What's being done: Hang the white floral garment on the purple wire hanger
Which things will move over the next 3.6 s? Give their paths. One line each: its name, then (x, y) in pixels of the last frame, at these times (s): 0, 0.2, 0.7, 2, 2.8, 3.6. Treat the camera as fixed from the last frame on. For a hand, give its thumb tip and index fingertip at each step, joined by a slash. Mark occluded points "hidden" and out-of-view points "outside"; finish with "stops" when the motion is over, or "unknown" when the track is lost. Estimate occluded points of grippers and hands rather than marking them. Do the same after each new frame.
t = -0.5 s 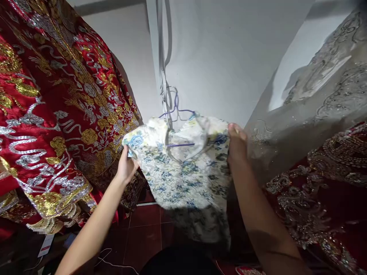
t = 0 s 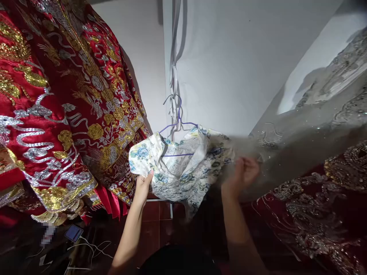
white floral garment: (181, 170) (168, 167) (166, 169) (170, 170) (174, 166) (178, 191)
left hand: (155, 172)/(155, 170) (155, 173)/(155, 168) (153, 183)/(147, 181) (172, 141)/(175, 135) (133, 151)/(135, 153) (181, 172)/(184, 170)
right hand: (238, 161)/(240, 159) (186, 172)/(185, 178) (174, 181)/(176, 190) (176, 136)/(174, 146) (177, 170)/(179, 181) (180, 187)/(178, 189)

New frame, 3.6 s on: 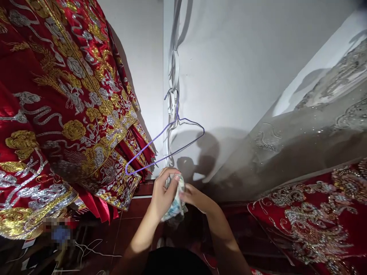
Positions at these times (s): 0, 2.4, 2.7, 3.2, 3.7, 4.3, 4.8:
white floral garment: (175, 199) (185, 182) (189, 179) (169, 244) (164, 196) (181, 171) (175, 164)
purple wire hanger: (171, 141) (176, 129) (196, 113) (157, 159) (151, 152) (162, 142) (170, 135)
left hand: (179, 178)/(182, 175) (142, 142)/(144, 139) (139, 127)/(143, 120) (169, 174)/(173, 174) (137, 153)/(134, 144) (171, 177)/(170, 176) (167, 185)/(164, 189)

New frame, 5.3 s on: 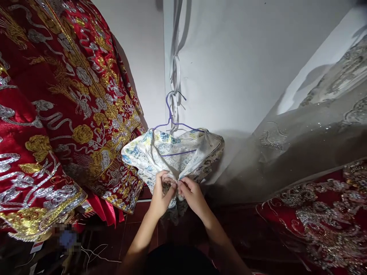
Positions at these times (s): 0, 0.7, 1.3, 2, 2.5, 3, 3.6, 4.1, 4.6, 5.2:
white floral garment: (174, 164) (173, 165) (169, 163) (188, 201) (182, 204) (176, 188) (173, 183) (189, 183) (183, 179) (175, 205)
purple wire hanger: (173, 136) (173, 136) (173, 136) (173, 136) (173, 136) (173, 136) (185, 141) (173, 135) (169, 129) (158, 171)
left hand: (175, 185)/(169, 176) (176, 179)/(176, 179) (123, 136)/(126, 139) (185, 174)/(186, 176) (174, 210)/(176, 207) (142, 187)/(142, 186) (149, 143)/(155, 132) (141, 136)/(142, 131) (148, 135)/(149, 135) (159, 144)/(159, 148)
right hand: (177, 185)/(181, 191) (175, 133)/(170, 143) (179, 157)/(180, 166) (195, 170)/(186, 177) (180, 162)/(172, 156) unknown

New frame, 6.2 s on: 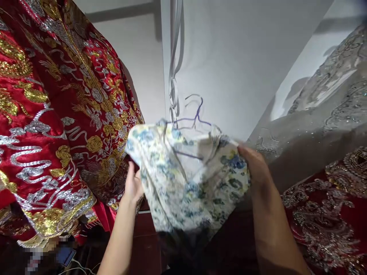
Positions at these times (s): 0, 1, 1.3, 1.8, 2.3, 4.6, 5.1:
white floral garment: (185, 183) (169, 174) (171, 174) (180, 168) (185, 171) (191, 221) (195, 210)
purple wire hanger: (194, 130) (181, 137) stops
left hand: (137, 160)/(155, 164) (161, 185)/(157, 181) (161, 191)/(150, 186) (189, 198)/(189, 203) (184, 152)/(185, 147) unknown
right hand: (233, 147)/(228, 149) (178, 184)/(179, 195) (180, 186)/(178, 196) (186, 155)/(184, 166) (188, 148)/(186, 157) (189, 205)/(198, 208) (193, 195)/(191, 197)

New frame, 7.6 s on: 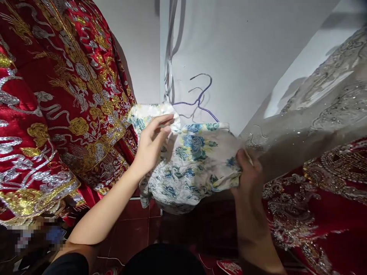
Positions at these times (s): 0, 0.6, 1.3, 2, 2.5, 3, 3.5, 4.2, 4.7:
white floral garment: (186, 162) (141, 193) (172, 169) (159, 157) (158, 163) (166, 164) (164, 162) (157, 162) (173, 187)
purple wire hanger: (196, 113) (141, 166) (164, 128) stops
left hand: (171, 129)/(176, 118) (142, 165)/(138, 179) (159, 159)/(153, 169) (154, 161)/(156, 172) (150, 163)/(153, 167) (162, 185)/(163, 185) (164, 175)/(165, 174) (113, 157)/(119, 160) (170, 166)/(172, 167)
right hand: (239, 154)/(239, 149) (187, 161)/(186, 150) (218, 136)/(215, 140) (158, 173)/(157, 182) (160, 178)/(158, 185) (161, 185)/(161, 193) (168, 135)/(165, 141) (158, 174)/(158, 183) unknown

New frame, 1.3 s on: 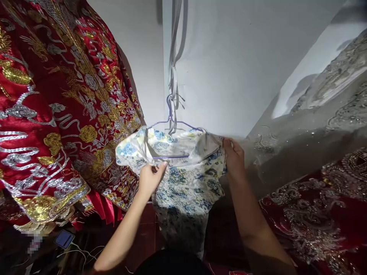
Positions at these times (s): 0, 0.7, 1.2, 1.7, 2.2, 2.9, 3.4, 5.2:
white floral garment: (179, 174) (165, 161) (164, 168) (173, 168) (170, 167) (163, 166) (181, 193) (178, 175)
left hand: (165, 164)/(160, 174) (160, 166)/(162, 177) (156, 168)/(159, 171) (169, 190)/(170, 190) (171, 180)/(171, 179) (120, 162)/(125, 165) (177, 171)/(179, 172) (143, 143)/(150, 138)
right hand: (225, 139)/(222, 143) (165, 177)/(163, 187) (167, 183)/(165, 190) (168, 190)/(168, 199) (174, 140)/(171, 146) (165, 180)/(166, 188) unknown

